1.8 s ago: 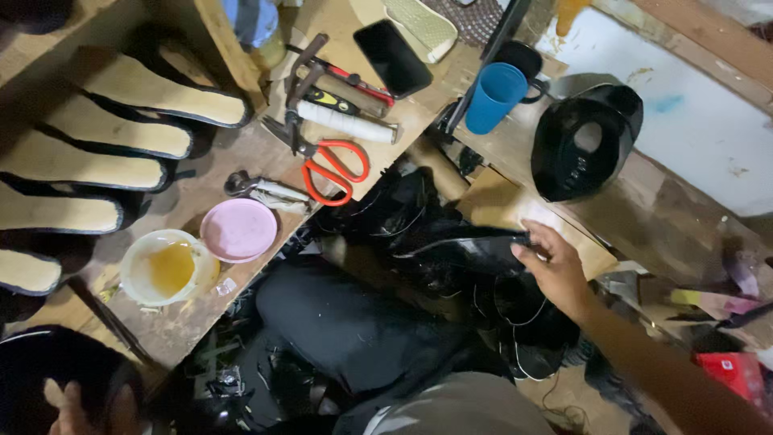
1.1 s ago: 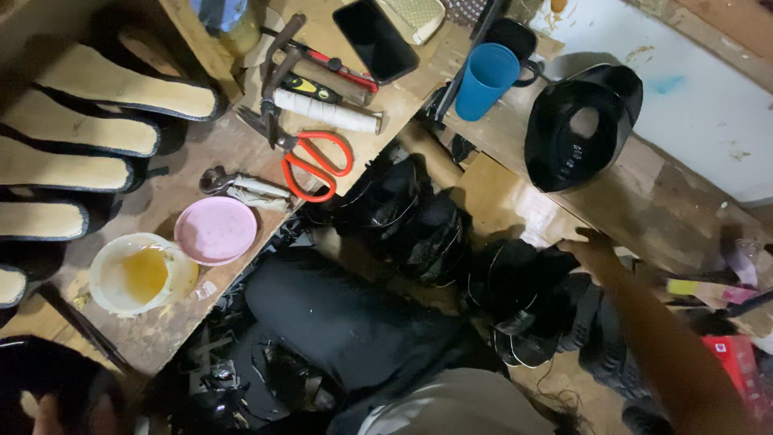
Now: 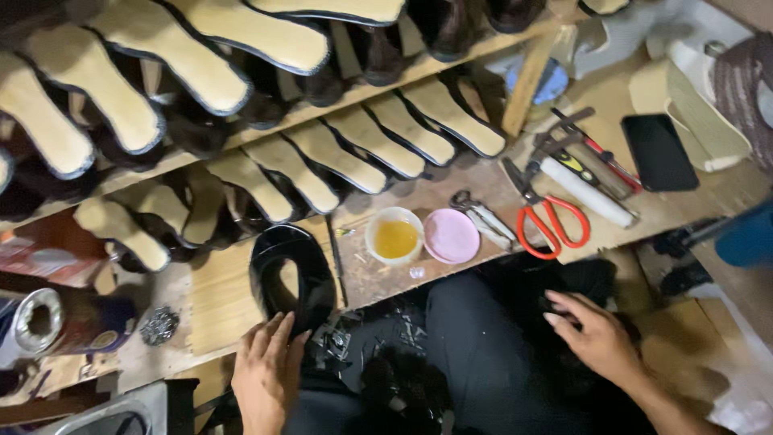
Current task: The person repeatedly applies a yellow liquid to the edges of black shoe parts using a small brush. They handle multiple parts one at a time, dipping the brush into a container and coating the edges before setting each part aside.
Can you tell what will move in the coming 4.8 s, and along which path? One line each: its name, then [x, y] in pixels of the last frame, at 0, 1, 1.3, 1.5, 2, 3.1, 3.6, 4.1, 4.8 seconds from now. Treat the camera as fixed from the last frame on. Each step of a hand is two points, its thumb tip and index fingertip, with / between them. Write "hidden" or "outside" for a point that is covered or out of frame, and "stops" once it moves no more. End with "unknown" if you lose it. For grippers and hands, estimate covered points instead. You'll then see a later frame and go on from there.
black leather shoe upper: [292, 275] [230, 335] [297, 413] [309, 429] [303, 400] [396, 372] [373, 381] [385, 372] [364, 383]
left hand: [302, 338]/[288, 315] [236, 429]/[242, 418] [280, 414]/[256, 421] [267, 418]/[243, 409] [349, 333]/[358, 340] [359, 319]/[354, 305] [350, 314]/[362, 314] [343, 305]/[355, 298] [369, 331]/[382, 333]
right hand: [547, 315]/[547, 289] [431, 277]/[422, 254] [397, 268]/[400, 229] [404, 278]/[406, 239] [414, 334]/[396, 320] [425, 272]/[408, 271] [399, 322]/[379, 313] [412, 344]/[386, 311] [421, 343]/[394, 345]

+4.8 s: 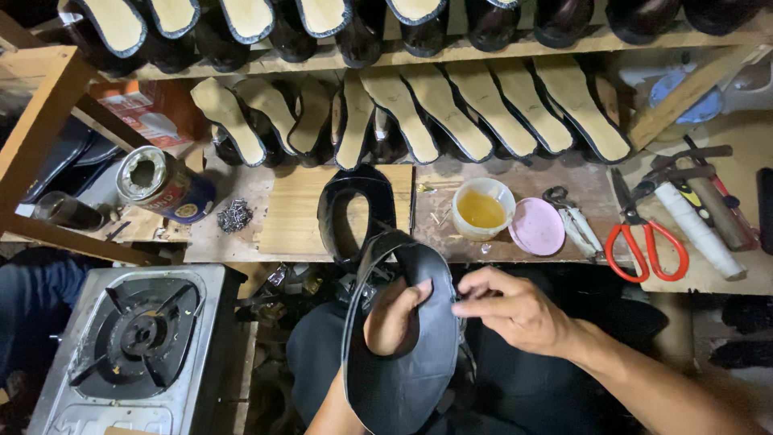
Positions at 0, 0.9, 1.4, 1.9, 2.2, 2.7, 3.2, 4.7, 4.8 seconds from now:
black leather shoe upper: [401, 332] [399, 318] [391, 316] [404, 315] [379, 306] [378, 324] [369, 318] [383, 353] [385, 353]
left hand: [424, 287]/[435, 294] [423, 298]/[413, 318] [419, 292]/[408, 313] [429, 295]/[415, 317] [402, 270]/[396, 294] [435, 306]/[435, 328] [423, 313]/[434, 306] [446, 368]/[449, 369] [448, 372]/[441, 379]
right hand: [474, 314]/[452, 306] [460, 244]/[470, 209] [489, 281]/[481, 275] [493, 298]/[467, 290] [473, 319]/[458, 277] [461, 258]/[455, 205] [489, 317]/[460, 291] [473, 312]/[458, 318] [472, 308]/[456, 314]

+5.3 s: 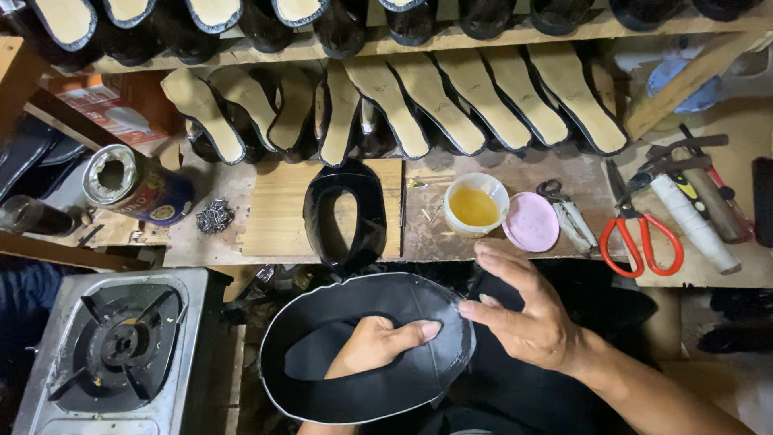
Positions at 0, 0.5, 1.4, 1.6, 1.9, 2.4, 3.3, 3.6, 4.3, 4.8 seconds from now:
black leather shoe upper: [367, 348] [365, 345] [386, 333] [382, 329] [401, 327] [399, 325] [395, 326] [382, 319] [399, 292] [426, 291]
left hand: [430, 332]/[426, 356] [428, 324]/[426, 350] [401, 306]/[405, 315] [394, 305]/[401, 323] [409, 303]/[414, 317] [414, 298]/[428, 308] [432, 303]/[432, 309] [403, 296]/[408, 289] [427, 277]/[442, 264] [425, 267]/[438, 282]
right hand: [477, 301]/[460, 302] [482, 315]/[459, 309] [488, 265]/[476, 252] [494, 258]/[483, 243] [457, 247]/[468, 203] [476, 311]/[462, 289] [458, 267]/[456, 228] [469, 232]/[486, 224] [472, 327]/[452, 317] [475, 362]/[464, 358]

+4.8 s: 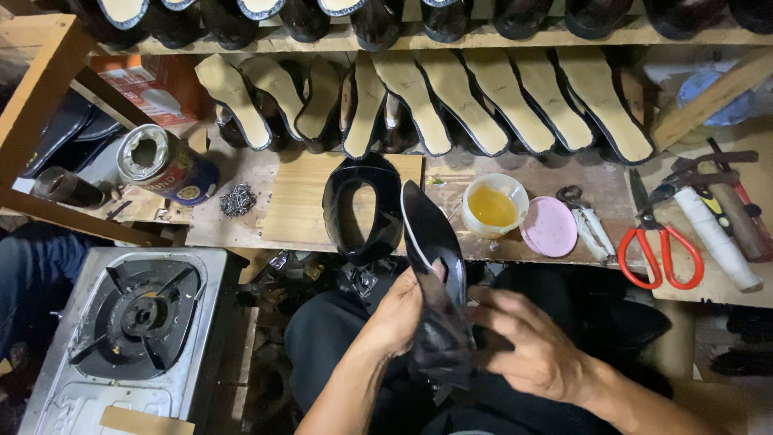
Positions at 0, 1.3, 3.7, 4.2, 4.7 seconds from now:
black leather shoe upper: [437, 288] [417, 275] outside outside outside
left hand: [438, 264]/[450, 280] [440, 247]/[454, 251] unknown
right hand: [483, 360]/[472, 354] [495, 379]/[521, 304] outside outside outside

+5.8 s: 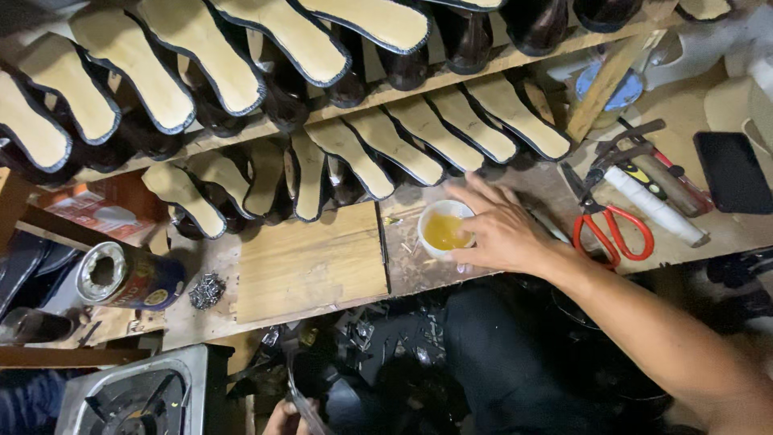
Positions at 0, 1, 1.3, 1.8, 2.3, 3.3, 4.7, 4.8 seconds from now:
black leather shoe upper: [302, 384] [430, 367] [433, 361] [434, 349] [412, 368] [425, 358] [380, 370] [376, 371]
left hand: [318, 385]/[309, 388] [418, 307]/[426, 292] [417, 299]/[418, 288] [408, 296]/[387, 272] [401, 315]/[404, 309] [431, 334]/[440, 331] [425, 348]/[429, 375] [423, 348]/[422, 378]
right hand: [456, 260]/[467, 241] [460, 303]/[454, 284] [479, 302]/[447, 303] [458, 326]/[438, 276] [452, 263]/[465, 245] [470, 325]/[450, 287] [439, 269]/[441, 229] [449, 274]/[447, 234]

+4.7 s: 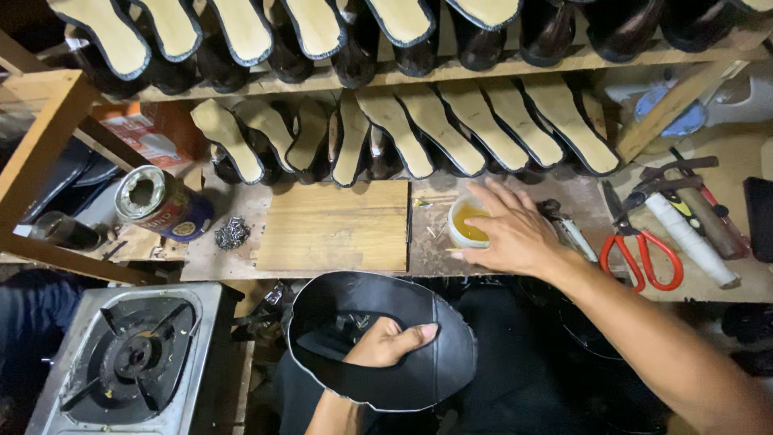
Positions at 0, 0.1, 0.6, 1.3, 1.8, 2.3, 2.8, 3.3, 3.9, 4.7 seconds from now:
black leather shoe upper: [383, 342] [378, 342] [387, 332] [373, 341] [386, 350] [375, 335] [388, 338] [402, 328] [411, 315] [414, 296]
left hand: [432, 330]/[430, 356] [429, 331]/[422, 359] [439, 328]/[449, 332] [411, 289]/[425, 314] [439, 339]/[450, 345] [403, 284]/[410, 317] [417, 317]/[415, 340] [439, 312]/[438, 326] [449, 303]/[437, 310] [436, 295]/[454, 290]
right hand: [459, 258]/[468, 221] [466, 266]/[472, 228] [484, 312]/[457, 301] [470, 340]/[458, 339] [488, 319]/[472, 325] [483, 263]/[470, 241] [471, 255]/[483, 241] [480, 321]/[459, 314] [473, 323]/[469, 284] [476, 351]/[462, 349]

